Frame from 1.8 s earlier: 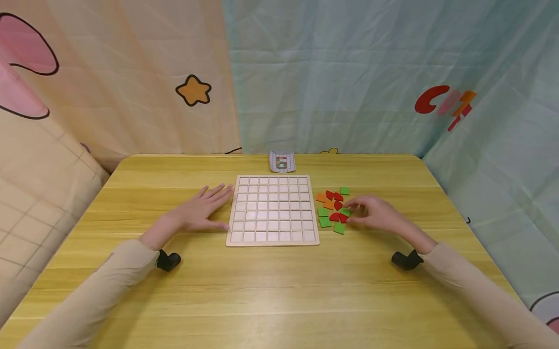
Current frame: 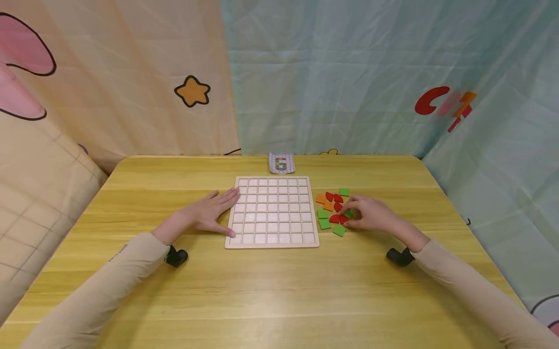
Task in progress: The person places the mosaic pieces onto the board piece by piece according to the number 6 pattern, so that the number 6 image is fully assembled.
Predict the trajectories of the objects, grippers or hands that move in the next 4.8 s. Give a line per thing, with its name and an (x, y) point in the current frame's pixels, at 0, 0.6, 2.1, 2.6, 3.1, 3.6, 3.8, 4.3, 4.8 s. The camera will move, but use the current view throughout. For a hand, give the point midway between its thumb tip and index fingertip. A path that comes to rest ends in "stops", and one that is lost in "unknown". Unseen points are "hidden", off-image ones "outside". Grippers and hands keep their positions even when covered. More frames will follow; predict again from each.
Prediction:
red quarter-circle tile: (343, 220) (342, 218) (328, 201) (316, 195) (302, 190) (290, 187) (286, 187) (283, 188) (282, 189)
right hand: (341, 222) (340, 222) (323, 203) (311, 198) (297, 193) (285, 190) (282, 189) (278, 191) (278, 191)

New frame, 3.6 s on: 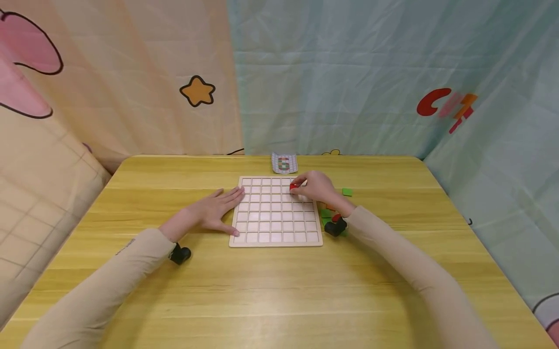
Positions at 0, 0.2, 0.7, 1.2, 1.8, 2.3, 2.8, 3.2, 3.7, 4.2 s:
right hand: (289, 189) (286, 189) (282, 190) (281, 190) (282, 191) (290, 183) (309, 182) (319, 191) (322, 199) (322, 201)

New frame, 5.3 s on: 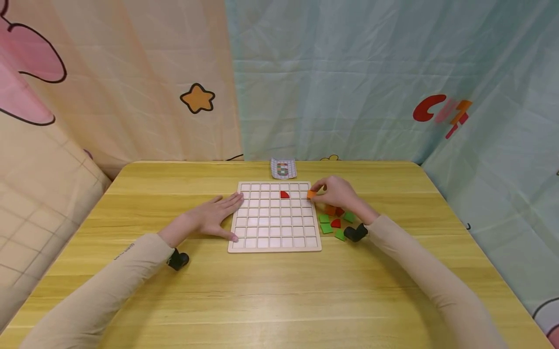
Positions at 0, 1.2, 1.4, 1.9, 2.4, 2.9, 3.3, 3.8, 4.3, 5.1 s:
orange square tile: (311, 195) (279, 192) (277, 192) stops
right hand: (308, 197) (275, 194) (273, 193) (272, 195) (271, 196) (272, 195) (277, 192) (298, 189) (322, 194) (327, 200)

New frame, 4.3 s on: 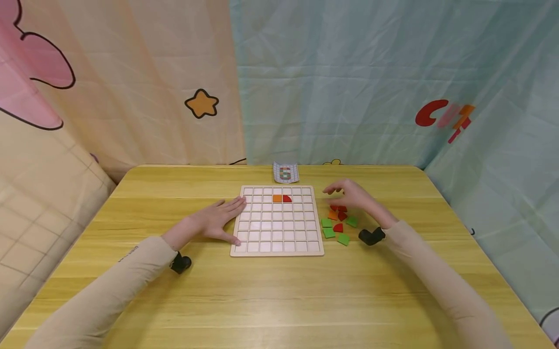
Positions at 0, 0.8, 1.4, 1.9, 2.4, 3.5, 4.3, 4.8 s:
red quarter-circle tile: (334, 207) (333, 205) (333, 206) (331, 205) (326, 197) (293, 189) (276, 193) (269, 195)
right hand: (324, 198) (329, 204) (331, 206) (331, 206) (327, 200) (292, 190) (275, 194) (266, 196)

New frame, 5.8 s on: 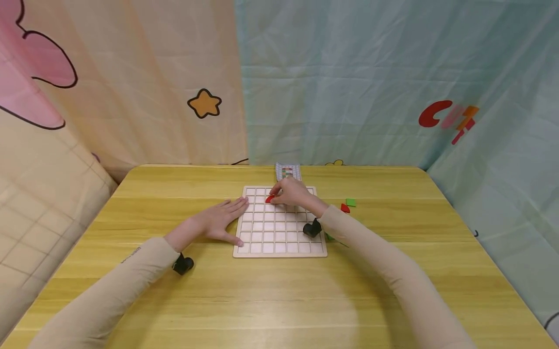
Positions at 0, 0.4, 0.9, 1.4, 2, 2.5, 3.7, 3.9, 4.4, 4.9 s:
right hand: (268, 199) (267, 200) (271, 198) (284, 192) (306, 188) (330, 189) (350, 202) (350, 202) (350, 203) (344, 201)

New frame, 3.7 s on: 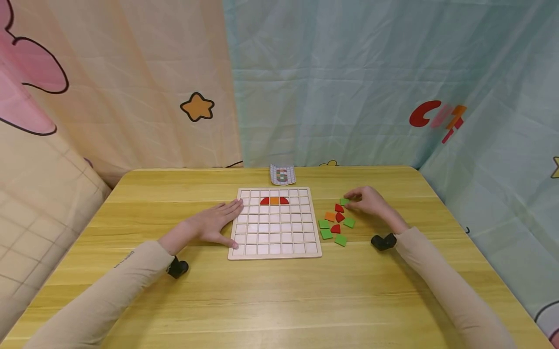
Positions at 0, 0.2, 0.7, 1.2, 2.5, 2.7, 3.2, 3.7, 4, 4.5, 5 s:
green square tile: (345, 202) (344, 202) (344, 201) (338, 200) (295, 200) (289, 200) (274, 202) (267, 205) stops
right hand: (344, 202) (344, 202) (344, 202) (338, 201) (294, 202) (287, 202) (272, 204) (264, 207) (262, 209) stops

